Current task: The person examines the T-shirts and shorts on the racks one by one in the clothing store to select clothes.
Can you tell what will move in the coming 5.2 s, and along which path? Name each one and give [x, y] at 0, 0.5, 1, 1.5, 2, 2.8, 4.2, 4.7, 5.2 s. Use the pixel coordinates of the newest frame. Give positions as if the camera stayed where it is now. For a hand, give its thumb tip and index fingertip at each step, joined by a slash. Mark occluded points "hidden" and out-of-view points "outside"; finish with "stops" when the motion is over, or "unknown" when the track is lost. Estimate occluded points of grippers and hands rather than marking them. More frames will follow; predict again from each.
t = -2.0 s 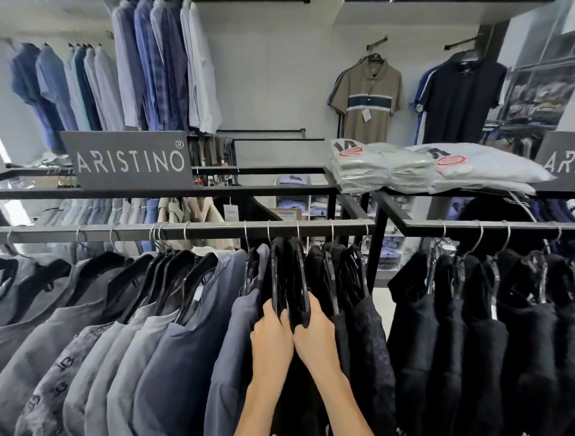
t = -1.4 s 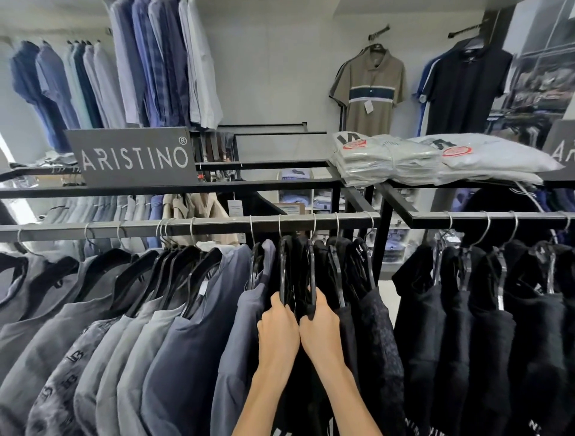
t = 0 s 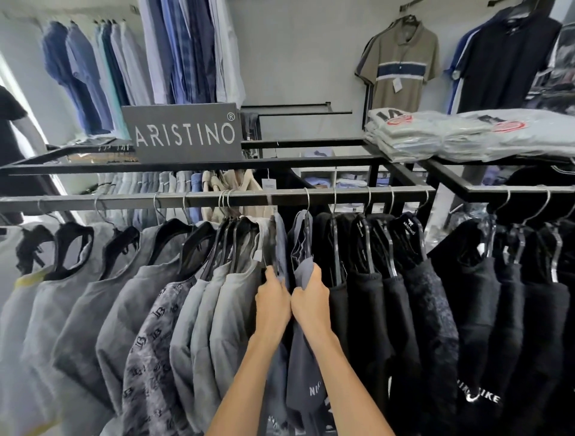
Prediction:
blue-gray Nike T-shirt: [304, 355] [320, 360] [316, 362] [309, 330] stops
slate blue T-shirt: [279, 360] [292, 376] [284, 381] [277, 344] stops
light gray T-shirt: [232, 324] [232, 324] [232, 324] [223, 364] [233, 364] [260, 364] [257, 342] stops
warm gray T-shirt: [207, 328] [207, 328] [207, 328] [201, 377] [200, 371] [230, 372] [231, 326] stops
pale blue-gray T-shirt: [184, 333] [184, 333] [184, 333] [184, 333] [184, 333] [184, 333] [181, 369] [192, 374] [197, 373]
gray monogram-patterned T-shirt: [151, 355] [151, 355] [151, 355] [151, 355] [151, 355] [151, 355] [151, 386] [146, 392] [157, 390]
left hand: [280, 280]/[273, 270] [288, 283]/[289, 281] [280, 270]/[271, 265] [230, 277]/[226, 263] [232, 276]/[227, 268] [241, 280]/[227, 252] [190, 278]/[178, 262] [180, 279]/[183, 283] [183, 282]/[184, 270]
right hand: [302, 291]/[309, 263] [308, 290]/[323, 261] [304, 279]/[331, 254] [234, 278]/[251, 258] [241, 286]/[252, 272] [261, 284]/[260, 274] [199, 274]/[208, 247] [206, 291]/[220, 277] [207, 294]/[218, 283]

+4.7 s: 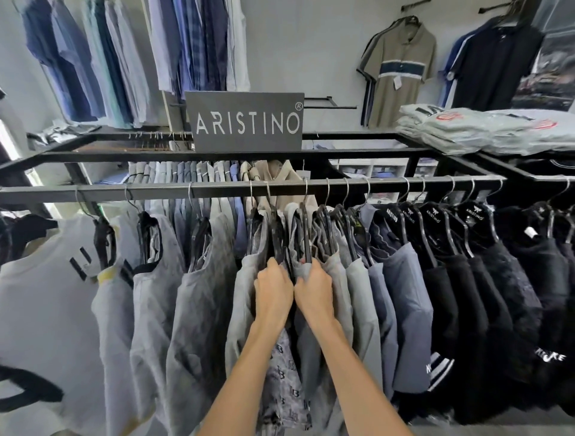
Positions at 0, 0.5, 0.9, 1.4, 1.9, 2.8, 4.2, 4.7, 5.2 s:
pale blue-gray T-shirt: [310, 355] [314, 353] [319, 360] [306, 306] stops
gray monogram-patterned T-shirt: [281, 373] [288, 372] [290, 376] [292, 349] stops
medium gray T-shirt: [243, 306] [243, 306] [243, 306] [253, 342] [238, 363] [256, 363] [251, 321] stops
dark gray textured T-shirt: [198, 328] [198, 328] [198, 328] [222, 353] [207, 373] [223, 368] [230, 326] stops
light gray T-shirt with black collar: [153, 319] [153, 319] [153, 319] [153, 319] [153, 319] [153, 319] [175, 367] [199, 370] [187, 377]
white T-shirt with yellow collar: [114, 337] [114, 337] [114, 337] [114, 337] [114, 337] [114, 337] [175, 368] [194, 373] [185, 381]
left hand: [279, 266]/[278, 270] [281, 269]/[273, 258] [281, 271]/[271, 258] [216, 260]/[197, 246] [215, 277]/[216, 272] [221, 265]/[207, 254] [161, 272]/[160, 269] [176, 276]/[174, 275] [164, 277]/[164, 281]
right hand: [304, 276]/[310, 264] [304, 280]/[309, 269] [304, 279]/[306, 272] [249, 257]/[266, 233] [240, 289]/[246, 264] [243, 276]/[267, 256] [183, 284]/[195, 277] [201, 282]/[208, 276] [190, 286]/[195, 282]

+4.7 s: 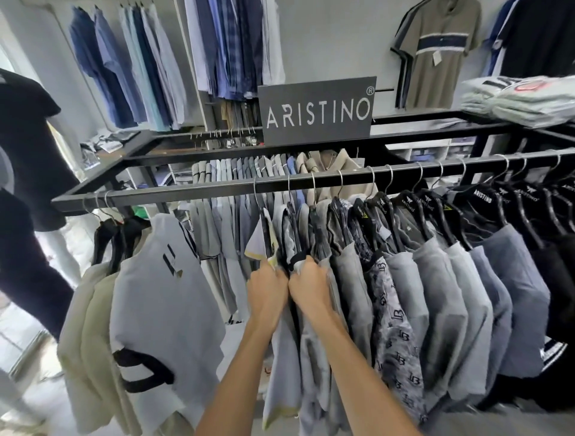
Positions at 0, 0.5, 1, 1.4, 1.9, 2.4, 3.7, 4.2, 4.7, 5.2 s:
light gray T-shirt with black collar: [314, 355] [305, 361] [299, 358] [295, 324] stops
white T-shirt with yellow collar: [283, 360] [273, 367] [271, 360] [256, 350] [265, 310] stops
white T-shirt with black sleeve bands: [162, 315] [162, 315] [162, 315] [138, 313] [146, 353] [164, 338] [234, 359] [226, 360] [217, 364] [249, 274]
beige T-shirt: [99, 337] [99, 337] [99, 337] [99, 337] [85, 396] [107, 371] [195, 359] [189, 362] [181, 353] [165, 355]
cream T-shirt: [74, 337] [74, 337] [74, 337] [74, 337] [74, 337] [74, 337] [74, 337] [74, 337] [74, 337] [108, 333]
left hand: [275, 266]/[271, 267] [266, 268]/[264, 272] [268, 266]/[261, 270] [176, 237]/[175, 228] [112, 285]/[109, 270] [132, 286]/[123, 274] [197, 275]/[192, 264] [191, 279]/[189, 262] [175, 258]/[161, 252] [106, 281]/[102, 280]
right hand: [299, 271]/[302, 266] [290, 276]/[292, 272] [287, 277]/[295, 268] [221, 243]/[222, 225] [115, 287]/[141, 260] [120, 290]/[141, 264] [218, 278]/[229, 269] [217, 286]/[223, 274] [206, 271]/[223, 252] [167, 270]/[181, 271]

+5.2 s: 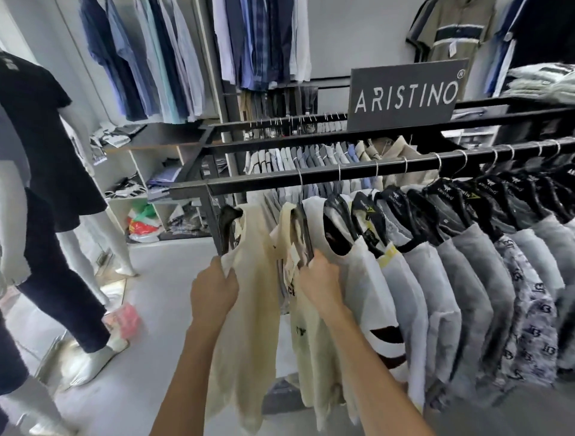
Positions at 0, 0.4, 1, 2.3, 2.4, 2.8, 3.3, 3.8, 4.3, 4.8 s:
pale blue-gray T-shirt: [539, 261] [539, 261] [539, 261] [539, 261] [539, 261] [559, 293] [547, 263] stops
gray monogram-patterned T-shirt: [530, 310] [530, 310] [530, 310] [545, 343] [549, 338] [536, 288] stops
medium gray T-shirt: [492, 292] [492, 292] [492, 292] [492, 319] [497, 318] [468, 267] stops
beige T-shirt: [313, 342] [310, 343] [320, 339] [339, 247] stops
cream T-shirt: [247, 324] [284, 356] [289, 316] [353, 235] stops
left hand: [230, 270]/[221, 270] [275, 266]/[272, 262] [276, 269]/[266, 257] [495, 250]/[480, 228] [505, 242]/[493, 223] [574, 230]/[572, 224] [572, 220]/[550, 196] [573, 219]/[547, 202] stops
right hand: [300, 256]/[305, 258] [303, 268]/[305, 253] [313, 266]/[312, 252] [528, 244]/[519, 235] [544, 241]/[535, 230] outside [567, 224]/[560, 216] [567, 229]/[563, 231] [567, 227]/[558, 228] outside

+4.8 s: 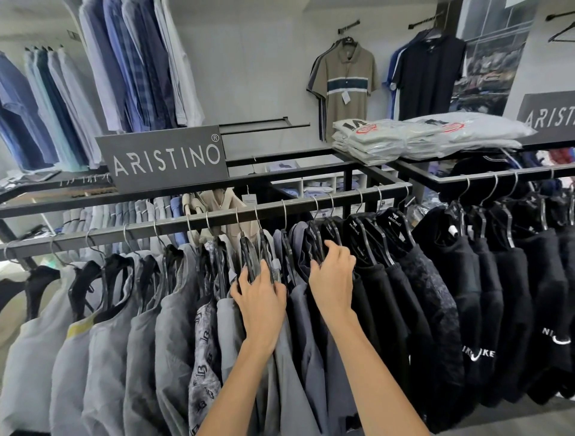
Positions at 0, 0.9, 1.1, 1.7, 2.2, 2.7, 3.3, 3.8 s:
black T-shirt with white sleeve stripes: [361, 310] [362, 306] [350, 345] [354, 354] [352, 354] [356, 360] stops
blue-gray Nike T-shirt: [336, 360] [331, 351] [331, 351] [330, 349] [331, 349] [330, 369] stops
light gray T-shirt: [289, 378] [291, 381] [296, 393] stops
left hand: [275, 285]/[263, 265] [275, 284]/[260, 263] [296, 265]/[280, 241] [321, 259]/[304, 233] [319, 262]/[305, 234] [336, 270]/[320, 249] [281, 265]/[265, 243] [221, 306]/[204, 284]
right hand: [314, 263]/[327, 244] [325, 251]/[329, 239] [329, 261]/[346, 242] [337, 261]/[339, 259] [335, 263]/[339, 258] [349, 266]/[358, 250] [302, 265]/[308, 246] [234, 299]/[257, 273]

